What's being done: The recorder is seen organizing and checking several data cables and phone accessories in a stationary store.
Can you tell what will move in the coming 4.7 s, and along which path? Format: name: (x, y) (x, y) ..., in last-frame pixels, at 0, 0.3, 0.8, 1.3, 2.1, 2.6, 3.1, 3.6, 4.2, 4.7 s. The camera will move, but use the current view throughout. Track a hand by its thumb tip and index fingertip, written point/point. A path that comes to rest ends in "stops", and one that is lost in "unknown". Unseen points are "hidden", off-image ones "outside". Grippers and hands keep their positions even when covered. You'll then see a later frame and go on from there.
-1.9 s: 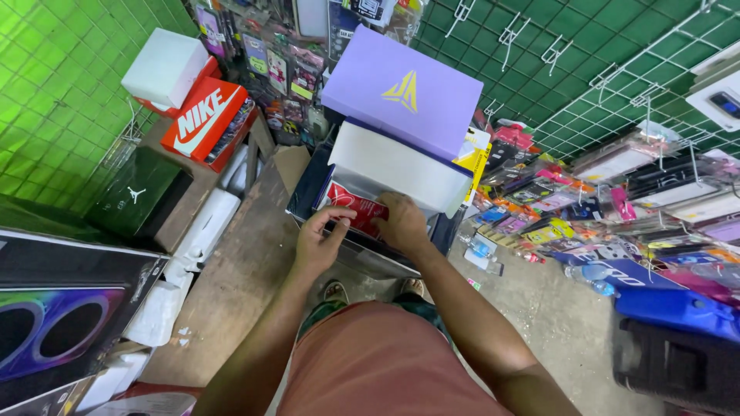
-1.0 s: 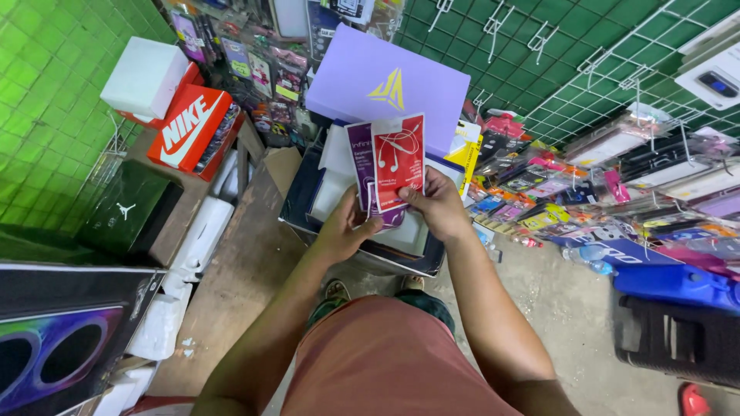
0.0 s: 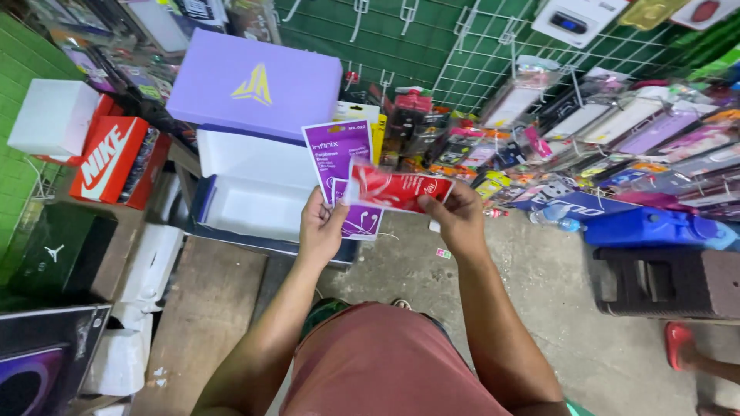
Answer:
red itel earphone packet: (399, 188) (474, 227) (540, 263) (518, 237) (460, 130) (513, 45) outside outside outside outside
purple Infinix earphone packet: (338, 159) (407, 184) (456, 207) (471, 187) (424, 89) (414, 71) (424, 53) outside outside outside
purple Infinix earphone packet: (356, 214) (409, 237) (464, 268) (460, 250) (414, 153) (419, 129) (427, 114) (487, 43) outside outside
left hand: (346, 199)/(345, 192) (403, 225)/(402, 219) (453, 252)/(450, 240) (484, 253)/(462, 221) (429, 146)/(418, 130) (416, 116)/(411, 110) (422, 96)/(420, 89) (487, 20)/(485, 11) outside outside
right hand: (421, 200)/(424, 193) (484, 209)/(484, 200) (520, 230)/(516, 225) (493, 216)/(492, 210) (455, 170)/(460, 166) (495, 95)/(500, 89) (512, 36)/(518, 31) outside outside outside

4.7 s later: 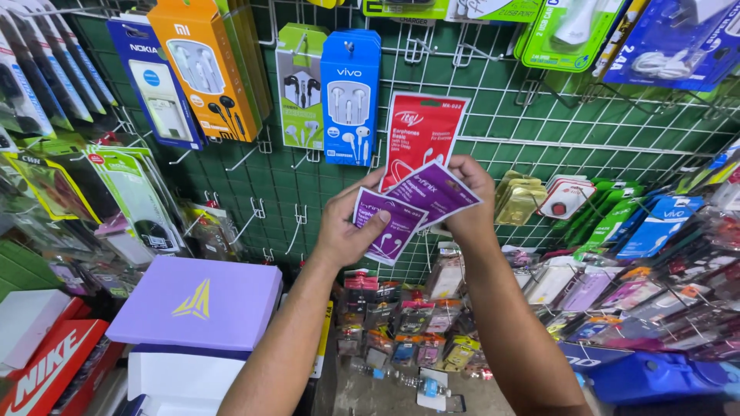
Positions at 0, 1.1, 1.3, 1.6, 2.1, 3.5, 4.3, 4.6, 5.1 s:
red itel earphone packet: (422, 141) (431, 59) (421, 51) (421, 51) (421, 51) (421, 51) hidden hidden hidden
purple Infinix earphone packet: (430, 195) (427, 111) (423, 110) (416, 100) (419, 94) (431, 91) (415, 75) (415, 75) hidden
purple Infinix earphone packet: (385, 226) (388, 168) (386, 167) (382, 160) (386, 154) (380, 161) (388, 154) (415, 133) (422, 98)
left hand: (390, 211)/(384, 172) (388, 147)/(385, 134) (385, 146)/(383, 134) (380, 143)/(378, 131) (383, 140)/(382, 127) (378, 144)/(376, 133) (387, 137)/(386, 128) (402, 146)/(395, 126) (407, 120)/(399, 97)
right hand: (435, 172)/(435, 168) (438, 111)/(441, 97) (428, 109)/(434, 96) (434, 114)/(436, 92) (435, 134)/(433, 120) (441, 106)/(441, 100) (408, 171)/(412, 152) (411, 161)/(420, 144) (426, 124)/(434, 112)

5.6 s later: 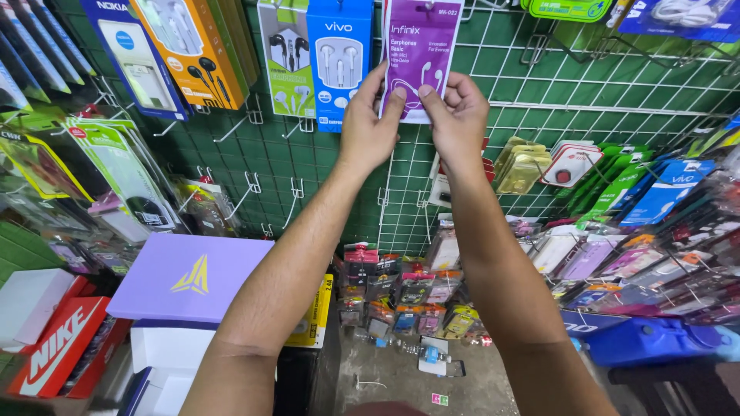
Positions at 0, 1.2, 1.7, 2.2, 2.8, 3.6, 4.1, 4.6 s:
purple Infinix earphone packet: (419, 60) (397, 87) (397, 87) hidden hidden hidden hidden hidden
dark blue Sunwin shoebox: (165, 372) (165, 372) (165, 372) (165, 372) (165, 372) (165, 372) (165, 372) outside
left hand: (403, 89)/(392, 60) (365, 195)/(354, 150) (292, 315)/(292, 284) (266, 383)/(272, 353) outside outside outside outside/(126, 386)
right hand: (425, 86)/(432, 77) (414, 185)/(430, 149) (352, 305)/(357, 269) (321, 376)/(335, 336) outside outside outside outside/(261, 391)

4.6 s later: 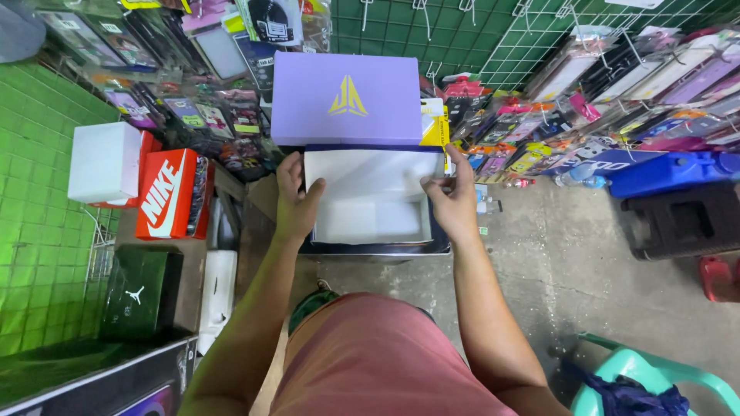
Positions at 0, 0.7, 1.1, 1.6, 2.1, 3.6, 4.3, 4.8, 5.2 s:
dark blue Sunwin shoebox: (370, 206) (376, 202) (375, 205) (371, 179) (356, 90) (353, 57) stops
left hand: (320, 179)/(299, 154) (329, 208)/(312, 189) (338, 215)/(315, 194) (328, 195)/(298, 174) (285, 110)/(249, 75) (240, 242)/(221, 227) (101, 241)/(82, 233) (65, 214)/(46, 213) (59, 206)/(39, 217)
right hand: (426, 183)/(445, 149) (430, 206)/(445, 182) (423, 217)/(443, 186) (431, 203)/(450, 166) (413, 122)/(442, 85) (313, 188)/(302, 154) (138, 195)/(119, 164) (61, 173)/(50, 149) (58, 162)/(50, 151)

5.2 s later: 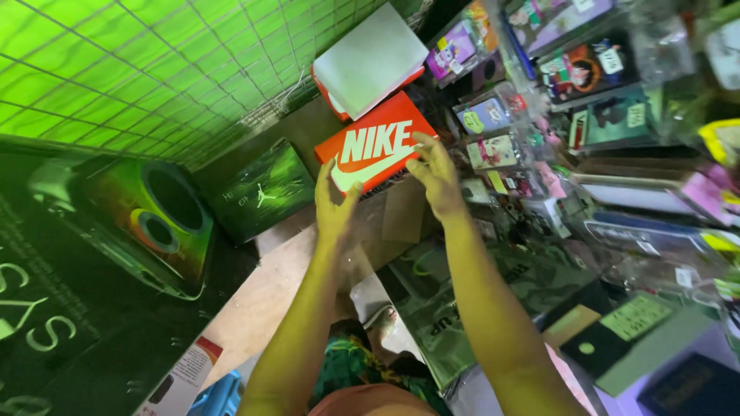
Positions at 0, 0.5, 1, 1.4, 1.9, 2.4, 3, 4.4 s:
red Nike shoebox: (376, 146) (373, 142) (377, 138) (380, 138) (384, 152) (378, 160) (369, 225) outside
left hand: (359, 184)/(331, 160) (346, 162)/(335, 147) (335, 147)/(319, 144) (350, 151)/(323, 142) (351, 183)/(319, 152) (332, 233)/(290, 189) (298, 375)/(239, 321) outside
right hand: (411, 163)/(414, 135) (387, 136)/(398, 118) (395, 130)/(422, 105) (397, 140)/(424, 115) (408, 165)/(441, 143) (420, 214)/(482, 175) (427, 392)/(518, 339) outside

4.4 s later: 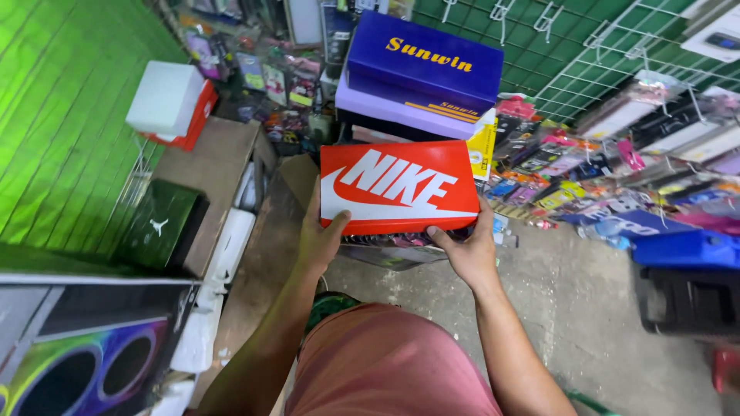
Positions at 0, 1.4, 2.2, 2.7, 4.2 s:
left hand: (346, 211)/(325, 177) (357, 190)/(342, 164) (358, 152)/(346, 126) (364, 169)/(343, 138) (368, 187)/(350, 159)
right hand: (430, 229)/(472, 194) (450, 220)/(480, 212) (471, 186)/(511, 145) (467, 193)/(480, 172) (462, 210)/(479, 195)

